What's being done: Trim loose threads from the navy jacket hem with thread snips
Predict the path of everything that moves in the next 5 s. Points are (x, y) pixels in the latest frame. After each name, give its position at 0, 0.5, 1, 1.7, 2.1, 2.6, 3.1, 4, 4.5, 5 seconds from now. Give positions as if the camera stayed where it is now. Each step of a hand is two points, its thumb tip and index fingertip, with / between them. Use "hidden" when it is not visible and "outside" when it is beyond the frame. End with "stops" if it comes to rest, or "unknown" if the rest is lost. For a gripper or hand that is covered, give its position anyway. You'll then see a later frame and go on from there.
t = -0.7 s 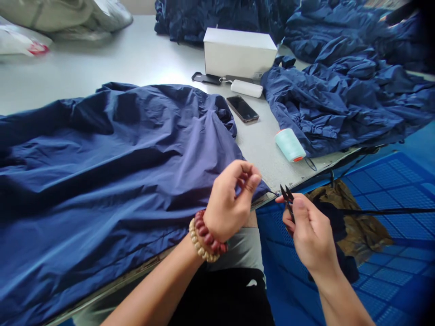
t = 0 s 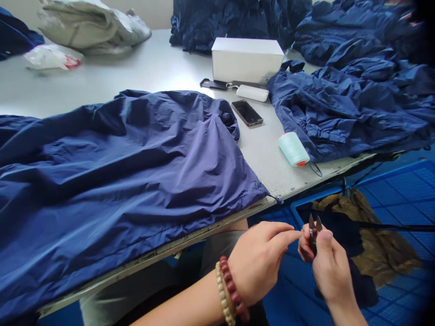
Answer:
navy jacket: (129, 186) (116, 187) (118, 183) (116, 182) (110, 183) (106, 187) (101, 189) (85, 190) (86, 190) (89, 189)
metal thread snips: (315, 233) (268, 200) (277, 206) (275, 208) (283, 206) (285, 212) (253, 220) (255, 231) (256, 240) (254, 244)
left hand: (288, 247)/(302, 241) (219, 216)/(217, 183) (218, 218)/(215, 184) (213, 214)/(216, 184) unknown
right hand: (323, 230)/(305, 241) (260, 202)/(253, 194) (268, 205)/(259, 205) (271, 203)/(257, 196) (277, 203)/(254, 197) (245, 212)/(273, 210) (234, 216)/(251, 225) (228, 231)/(239, 214) (238, 225)/(237, 223) (237, 225)/(233, 225)

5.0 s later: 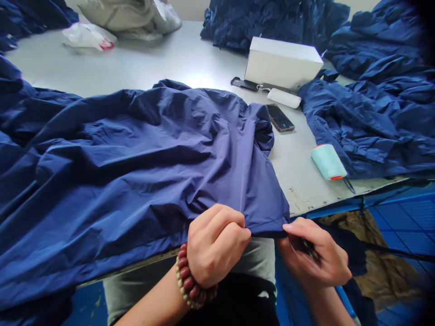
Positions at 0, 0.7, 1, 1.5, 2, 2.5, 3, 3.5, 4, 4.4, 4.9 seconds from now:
navy jacket: (146, 169) (146, 170) (146, 169) (148, 169) (146, 170) (130, 176) (109, 178) (89, 175) (101, 162) (98, 156) (98, 160)
metal thread snips: (307, 248) (309, 246) (308, 246) (316, 246) (316, 247) (287, 242) (296, 228) (310, 220) (282, 176) (276, 167) (282, 172)
mint green thread spool: (328, 162) (328, 162) (328, 162) (328, 162) (328, 162) (328, 162) (328, 162) (328, 162) (328, 162) (328, 162) (318, 159)
left hand: (246, 227)/(247, 241) (247, 227)/(251, 243) (250, 230)/(251, 240) (248, 228)/(252, 231) (247, 225)/(252, 227) (256, 196)/(255, 200) (262, 246)/(258, 190) (240, 200)/(262, 203) (225, 161)/(228, 184) (223, 157)/(228, 178) (219, 155)/(221, 168)
right hand: (282, 227)/(284, 227) (284, 229)/(287, 225) (285, 228)/(289, 225) (293, 229)/(299, 225) (291, 229)/(297, 222) (259, 227)/(263, 223) (258, 217)/(253, 215) (263, 188)/(265, 199) (262, 152)/(264, 156) (273, 169)/(275, 160) (311, 164)/(326, 156)

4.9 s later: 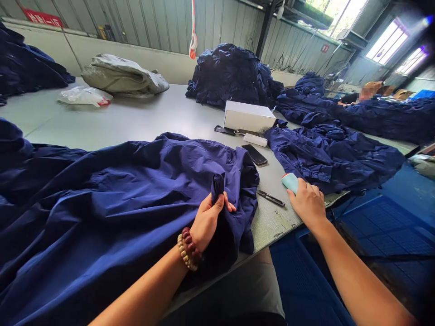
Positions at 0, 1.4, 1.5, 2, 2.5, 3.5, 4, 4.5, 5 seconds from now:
navy jacket: (139, 206) (138, 190) (140, 188) (139, 188) (135, 192) (136, 186) stops
mint green thread spool: (293, 185) (211, 159) stops
left hand: (228, 192)/(228, 201) (210, 166)/(208, 171) (212, 169)/(208, 172) (210, 169)/(206, 173) (203, 170)/(200, 178) (204, 170)/(198, 178) (206, 170)/(206, 174) (214, 177)/(211, 179) (212, 170)/(210, 173)
right hand: (290, 189)/(298, 181) (219, 155)/(206, 165) (219, 156)/(204, 166) (218, 158)/(206, 167) (216, 161)/(214, 161) (207, 175)/(205, 159) (210, 171)/(208, 176) (207, 174)/(207, 181) (208, 174)/(209, 181)

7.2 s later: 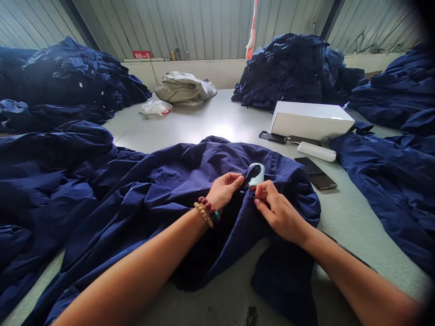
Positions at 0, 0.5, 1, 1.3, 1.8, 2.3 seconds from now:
left hand: (250, 177)/(244, 180) (258, 203)/(256, 201) (257, 199)/(257, 195) (254, 193)/(253, 192) (252, 183)/(248, 181) (246, 174)/(239, 174)
right hand: (256, 201)/(257, 198) (263, 191)/(266, 185) (259, 197)/(262, 192) (258, 198)/(259, 194) (259, 192)/(258, 197) (257, 194)/(264, 205)

